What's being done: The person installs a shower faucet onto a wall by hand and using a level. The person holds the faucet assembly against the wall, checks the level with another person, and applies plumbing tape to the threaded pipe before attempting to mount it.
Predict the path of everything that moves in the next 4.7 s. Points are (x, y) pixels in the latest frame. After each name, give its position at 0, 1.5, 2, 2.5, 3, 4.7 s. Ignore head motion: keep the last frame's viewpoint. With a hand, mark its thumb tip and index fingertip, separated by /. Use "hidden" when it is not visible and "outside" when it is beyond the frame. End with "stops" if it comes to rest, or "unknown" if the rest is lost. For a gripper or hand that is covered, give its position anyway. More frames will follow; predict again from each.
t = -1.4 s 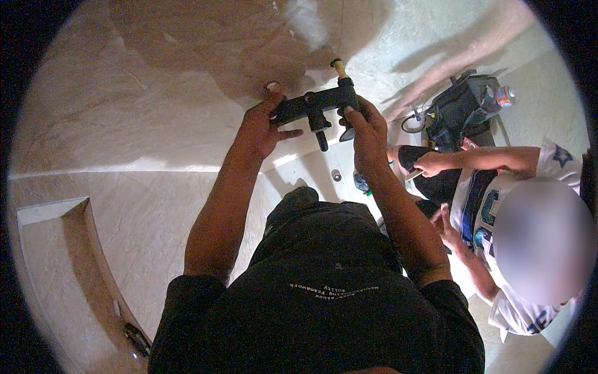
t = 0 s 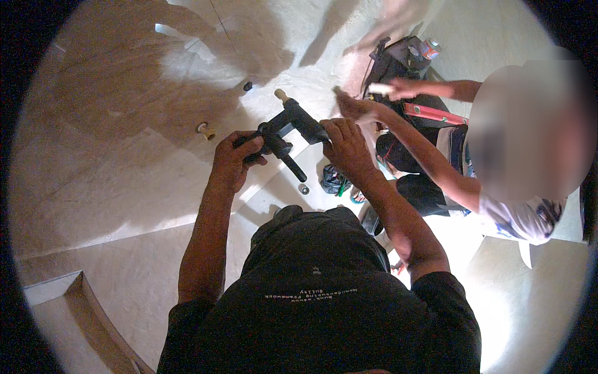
black shower faucet with brass connector: (283, 124) (287, 185) (287, 185) (252, 209) (258, 217) (305, 241)
left hand: (260, 140)/(258, 135) (252, 174)/(263, 170) (263, 201)/(266, 187) (227, 220)/(230, 210) (238, 226)/(235, 210) (286, 245)/(292, 229)
right hand: (326, 143)/(324, 123) (313, 181)/(308, 179) (305, 180)/(311, 176) (259, 115)/(255, 92) (303, 157)/(295, 149) (351, 218)/(346, 221)

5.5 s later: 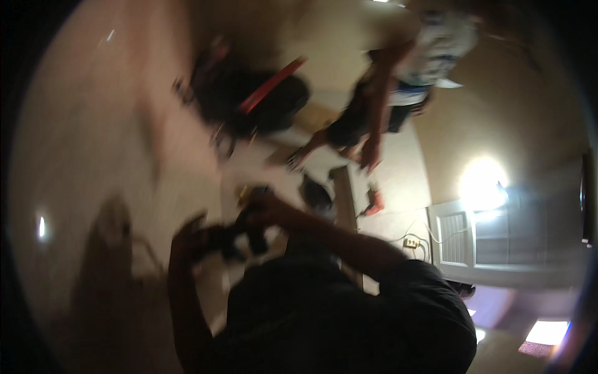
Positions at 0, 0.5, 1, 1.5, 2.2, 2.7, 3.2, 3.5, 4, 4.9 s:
black shower faucet with brass connector: (231, 235) (227, 218) (217, 226) (214, 235) (199, 239) (196, 239) (191, 238) (188, 234) (202, 234) (233, 278)
left hand: (205, 236)/(205, 216) (177, 208)/(187, 191) (162, 216)/(174, 200) (159, 231)/(168, 214) (141, 242)/(149, 222) (141, 245)/(148, 226) (138, 245)/(144, 225) (138, 250)/(142, 230) (155, 271)/(158, 241) (189, 229)/(197, 225)
right hand: (250, 220)/(243, 208) (252, 210)/(247, 191) (250, 200)/(237, 194) (237, 163)/(226, 192) (219, 163)/(209, 193) (216, 164)/(206, 193) (211, 163)/(198, 191) (208, 204)/(198, 207) (210, 198)/(201, 200) (227, 240)/(223, 245)

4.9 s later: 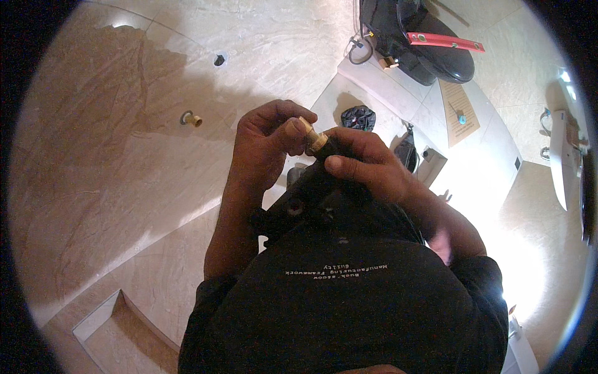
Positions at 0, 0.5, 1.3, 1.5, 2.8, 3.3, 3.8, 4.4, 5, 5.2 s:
left hand: (300, 120)/(308, 118) (302, 137)/(300, 130) (303, 143)/(299, 135) (302, 143)/(298, 134) (297, 137)/(296, 133) (296, 134)/(294, 129) (295, 128)/(294, 123) (291, 126)/(300, 118) (296, 129)/(303, 126) (296, 132)/(303, 127)
right hand: (330, 160)/(318, 156) (325, 168)/(315, 154) (325, 172)/(314, 162) (324, 171)/(314, 164) (322, 170)/(308, 162) (320, 165)/(306, 157) (319, 159)/(307, 153) (318, 159)/(304, 154) (318, 165)/(307, 159) (318, 166)/(310, 160)

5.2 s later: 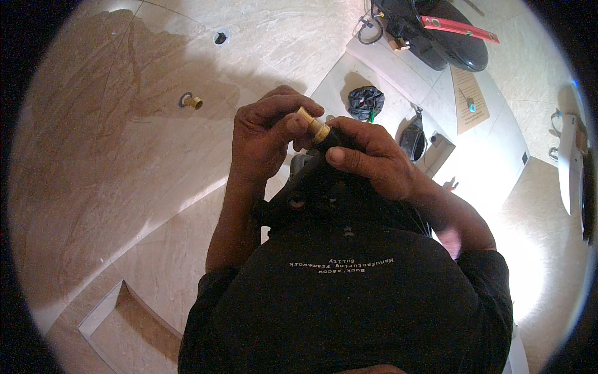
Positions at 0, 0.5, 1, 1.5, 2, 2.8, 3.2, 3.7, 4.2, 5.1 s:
black shower faucet with brass connector: (306, 189) (309, 193) (305, 194) (304, 197) (304, 201) (309, 196) (312, 189) (327, 185) (325, 207) (326, 205)
left hand: (308, 116)/(315, 110) (300, 131)/(312, 122) (290, 127)/(306, 120) (285, 136)/(304, 123) (288, 141)/(306, 129) (298, 130)/(316, 127) (302, 111)/(324, 117) (330, 101)/(354, 116) (344, 146)/(345, 140) (330, 142)/(337, 137)
right hand: (332, 155)/(322, 146) (323, 163)/(329, 141) (313, 161)/(321, 140) (315, 164)/(321, 142) (315, 167)/(322, 147) (327, 151)/(318, 146) (332, 146)/(326, 134) (358, 143)/(346, 130) (341, 172)/(348, 152) (337, 172)/(342, 148)

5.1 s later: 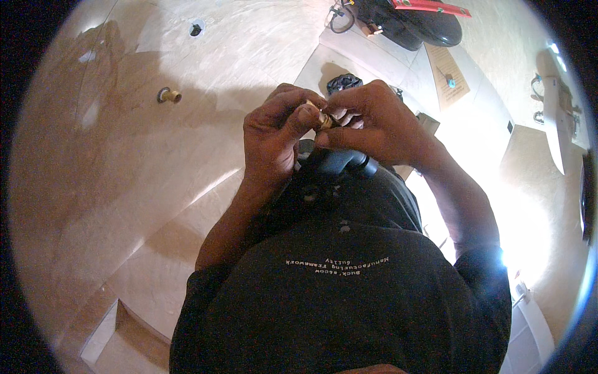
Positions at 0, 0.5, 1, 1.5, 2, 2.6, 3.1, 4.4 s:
black shower faucet with brass connector: (320, 178) (316, 145) (314, 98) (302, 89) (323, 107) (311, 111) (317, 104) (318, 86)
left hand: (315, 108)/(321, 105) (313, 64)/(326, 78) (215, 80)/(274, 65) (233, 46)/(266, 48) (303, 45)/(318, 61) (282, 59)/(299, 68) (304, 48)/(312, 63) unknown
right hand: (326, 141)/(328, 119) (331, 145)/(323, 107) (341, 94)/(347, 73) (351, 126)/(341, 83) (383, 149)/(369, 120) (377, 131)/(371, 116) (364, 125)/(359, 122) (357, 128)/(365, 124)

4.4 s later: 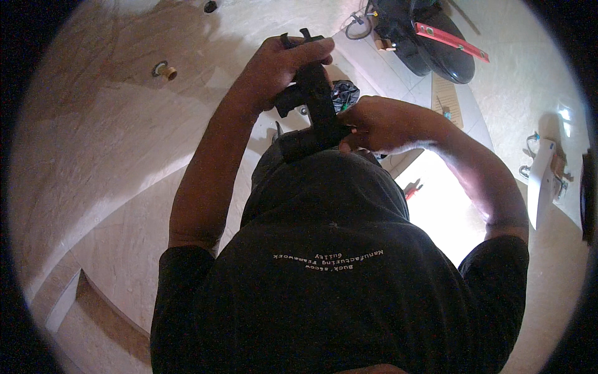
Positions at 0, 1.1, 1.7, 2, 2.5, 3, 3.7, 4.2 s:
black shower faucet with brass connector: (318, 97) (304, 75) (323, 108) (317, 112) (297, 147) (289, 157) (281, 169) (296, 157)
right hand: (345, 150)/(353, 146) (340, 84)/(333, 87) (376, 93)/(359, 83) (372, 100)/(353, 90) (343, 110)/(323, 114) (328, 132)/(316, 130) (319, 142)/(305, 135) (333, 117)/(313, 105)

